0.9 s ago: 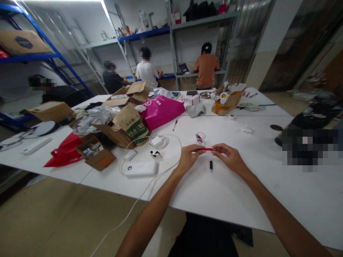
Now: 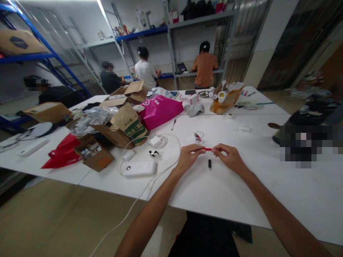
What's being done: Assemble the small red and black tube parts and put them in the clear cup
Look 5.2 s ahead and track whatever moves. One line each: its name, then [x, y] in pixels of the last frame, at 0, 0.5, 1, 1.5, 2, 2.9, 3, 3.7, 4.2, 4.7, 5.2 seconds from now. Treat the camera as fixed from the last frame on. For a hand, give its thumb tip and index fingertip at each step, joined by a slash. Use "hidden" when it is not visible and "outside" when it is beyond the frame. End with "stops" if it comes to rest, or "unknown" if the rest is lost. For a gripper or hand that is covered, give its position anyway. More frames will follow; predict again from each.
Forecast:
small red tube: [207, 149] [210, 148] [210, 149] [199, 131] [198, 135] stops
small black tube: [210, 163] [210, 163] [210, 163] [208, 163] [206, 163] [199, 143] [199, 144] [212, 153] stops
tiny silver end cap: hidden hidden hidden [235, 166] [235, 166] [224, 146] [223, 145] [216, 153] hidden hidden hidden
left hand: [206, 150]/[207, 150] [211, 153]/[210, 151] [211, 153]/[208, 153] [210, 163]/[204, 162] [211, 166]/[205, 164] [202, 146]/[200, 148] [202, 145]/[200, 147] [211, 155]/[211, 153] [211, 156]/[210, 154] [211, 155]/[211, 153] [212, 157]/[212, 155]
right hand: [212, 151]/[213, 153] [216, 145]/[215, 150] [214, 147]/[216, 148] [198, 129]/[200, 130] [199, 131]/[203, 132] [225, 148]/[226, 147] [223, 147]/[224, 146] [217, 155]/[216, 153] [215, 157]/[215, 155] [216, 157]/[216, 155] [217, 155]/[221, 163]

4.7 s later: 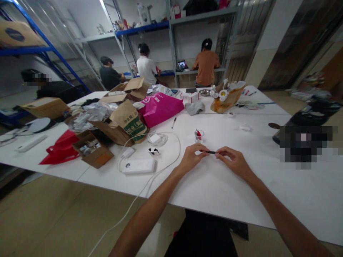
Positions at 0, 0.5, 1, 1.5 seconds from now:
small black tube: [211, 152] [212, 154] [213, 153] [204, 136]
left hand: [211, 154]/[211, 152] [212, 156]/[212, 154] [210, 155]/[212, 154] [202, 144]/[202, 140]
right hand: [216, 156]/[216, 154] [217, 154]/[220, 162] [216, 149]/[221, 162] [207, 132]/[208, 134]

